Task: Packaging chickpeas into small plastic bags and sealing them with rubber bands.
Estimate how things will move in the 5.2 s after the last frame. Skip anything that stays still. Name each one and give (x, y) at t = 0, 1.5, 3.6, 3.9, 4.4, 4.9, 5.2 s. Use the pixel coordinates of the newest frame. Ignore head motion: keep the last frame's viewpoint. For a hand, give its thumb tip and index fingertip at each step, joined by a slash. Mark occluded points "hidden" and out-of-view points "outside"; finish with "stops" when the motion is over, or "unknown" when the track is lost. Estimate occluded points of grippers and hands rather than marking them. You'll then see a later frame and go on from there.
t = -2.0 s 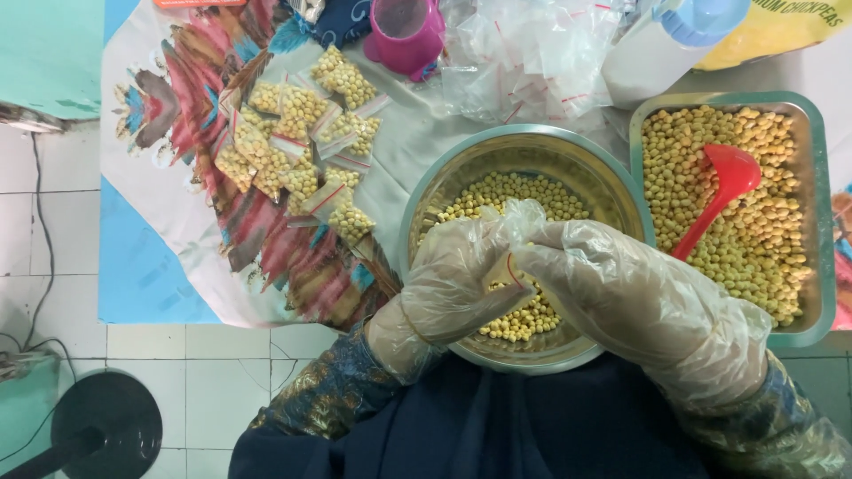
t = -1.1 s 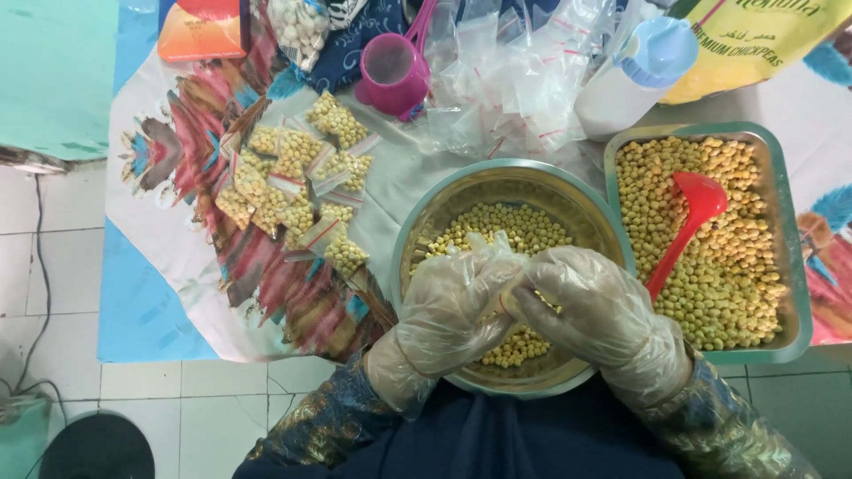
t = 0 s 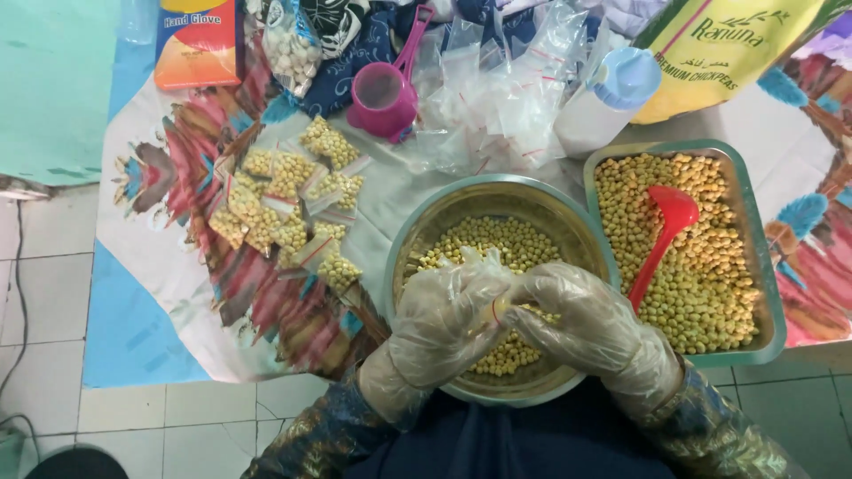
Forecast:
left hand: (510, 316)/(500, 274) (505, 325)/(479, 264) (507, 335)/(497, 284) (504, 327)/(489, 268) (504, 334)/(492, 278) (503, 325)/(494, 279) (508, 338)/(493, 290)
right hand: (508, 311)/(502, 295) (518, 364)/(512, 296) (518, 330)/(503, 305) (509, 323)/(490, 268) (500, 344)/(478, 274) (490, 342)/(479, 311) (538, 323)/(521, 313)

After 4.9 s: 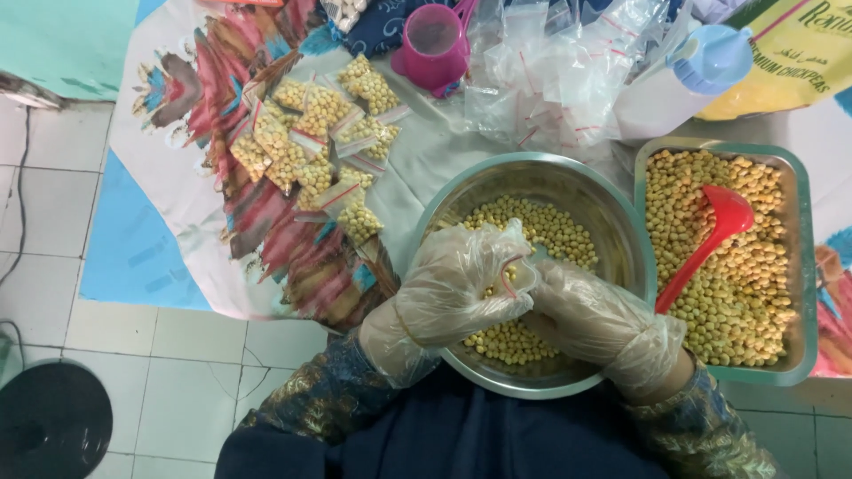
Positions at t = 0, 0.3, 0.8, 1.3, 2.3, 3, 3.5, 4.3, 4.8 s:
small zip bag of chickpeas: (510, 278) (518, 290) (518, 312) (519, 309) (525, 339) (522, 302) (518, 289) (512, 288) (520, 277)
left hand: (534, 297)/(530, 248) (536, 312)/(528, 259) (544, 319)/(544, 270) (535, 315)/(531, 281) (552, 357)/(549, 312) (552, 328)/(546, 270) (542, 317)/(534, 258) (528, 300)/(519, 267) (518, 277)/(517, 231)
right hand: (507, 315)/(499, 282) (565, 303)/(548, 289) (554, 339)/(540, 305) (564, 319)/(570, 287) (544, 332)/(550, 324) (518, 335)/(517, 278) (552, 306)/(547, 292) (540, 297)/(518, 271) (546, 301)/(544, 273)

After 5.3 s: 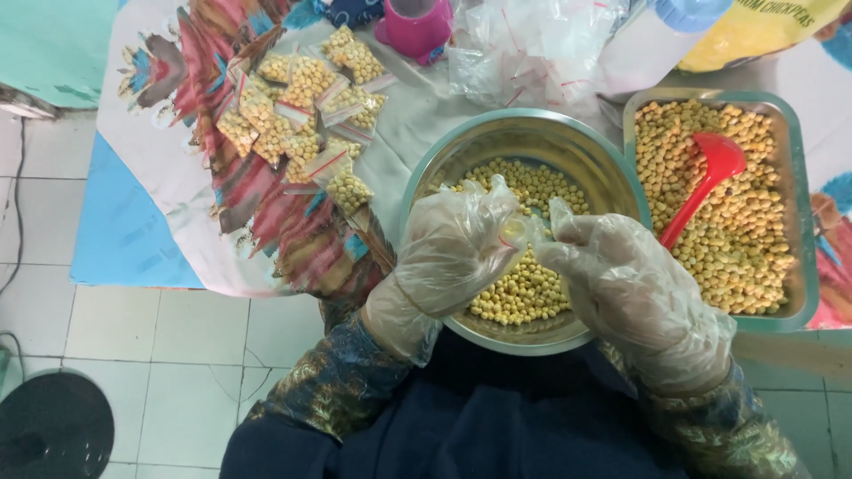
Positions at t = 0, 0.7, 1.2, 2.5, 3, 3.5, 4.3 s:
small zip bag of chickpeas: (511, 234) (506, 226) (511, 233) (523, 243) (522, 249) (512, 238) (512, 236)
left hand: (520, 237)/(511, 197) (522, 250)/(513, 198) (539, 261)/(531, 203) (536, 255)/(524, 217) (536, 261)/(528, 209) (537, 254)/(531, 191) (534, 258)/(531, 196)
right hand: (567, 247)/(533, 250) (526, 295)/(532, 230) (514, 296)/(506, 233) (563, 246)/(539, 229) (556, 246)/(526, 209) (514, 274)/(519, 202) (517, 272)/(497, 245)

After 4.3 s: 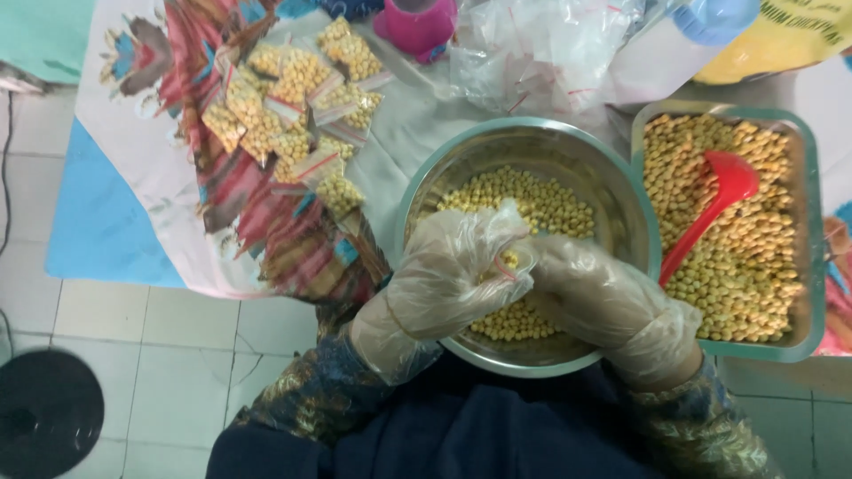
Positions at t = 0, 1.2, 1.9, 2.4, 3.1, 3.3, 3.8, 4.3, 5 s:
small zip bag of chickpeas: (510, 259) (514, 267) (521, 266) (520, 272) (525, 284) (538, 297) (540, 283) (551, 293) (551, 284)
left hand: (531, 285)/(532, 218) (532, 264)/(532, 227) (533, 277)/(529, 230) (521, 284)/(524, 237) (538, 316)/(549, 255) (531, 338)/(572, 304) (567, 315)/(566, 281) (586, 319)/(589, 285) (585, 304)/(580, 271)
right hand: (513, 293)/(495, 264) (534, 297)/(535, 248) (565, 277)/(560, 273) (562, 288)/(540, 257) (558, 286)/(541, 285) (568, 296)/(565, 293) (555, 305)/(560, 264) (557, 298)/(567, 272) (546, 296)/(565, 266)

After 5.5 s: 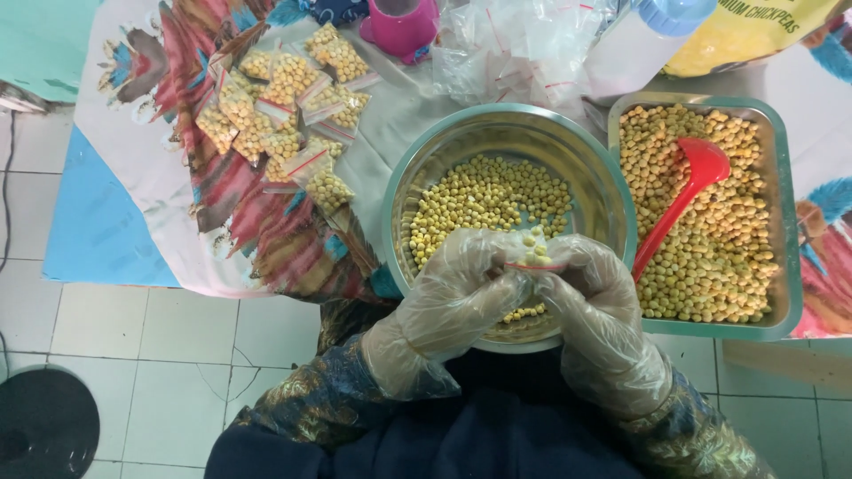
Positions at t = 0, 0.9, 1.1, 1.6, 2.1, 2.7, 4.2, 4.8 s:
left hand: (559, 270)/(564, 253) (555, 275)/(554, 275) (549, 274)/(547, 278) (542, 271)/(546, 272) (547, 273)/(545, 258) (570, 278)/(572, 253) (561, 297)/(545, 218) (556, 289)/(537, 243)
right hand: (539, 275)/(548, 256) (533, 273)/(539, 261) (535, 273)/(539, 258) (535, 274)/(541, 260) (524, 274)/(528, 265) (566, 257)/(569, 252) (535, 289)/(556, 273) (551, 295)/(571, 273)

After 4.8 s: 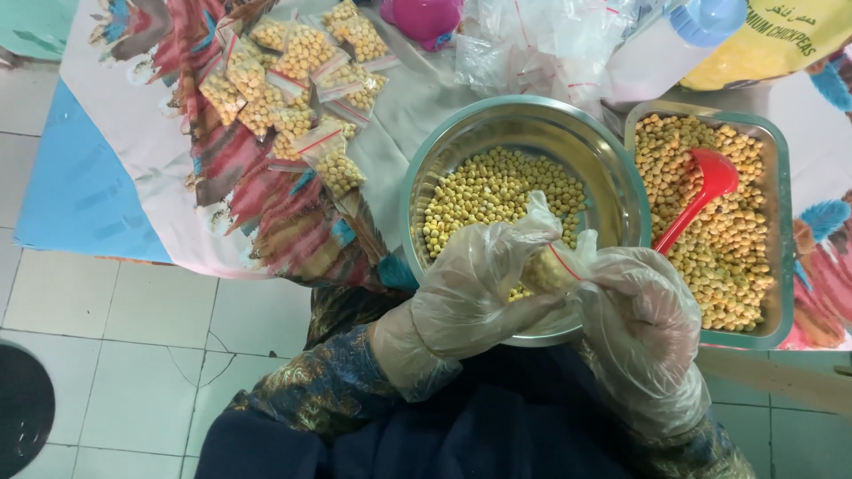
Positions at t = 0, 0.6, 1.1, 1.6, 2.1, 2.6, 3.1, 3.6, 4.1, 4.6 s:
small zip bag of chickpeas: (554, 267) (537, 277) (528, 275) (536, 280) (537, 280) (533, 281) (533, 293) (535, 308) (535, 317) (531, 315)
left hand: (578, 288)/(562, 241) (543, 286)/(541, 236) (537, 291)/(562, 238) (567, 300)/(573, 242) (557, 289)/(559, 268) (545, 282)/(546, 271) (550, 284)/(551, 274) (543, 299)/(544, 287) (547, 312)/(546, 302) (532, 305)/(541, 298)
right hand: (565, 294)/(586, 273) (561, 307)/(562, 285) (580, 277)/(581, 259) (553, 286)/(565, 269) (529, 286)/(545, 269) (540, 286)/(553, 269) (544, 293)/(553, 276) (554, 311)/(567, 292) (558, 308)/(566, 292) (560, 315)/(559, 299)

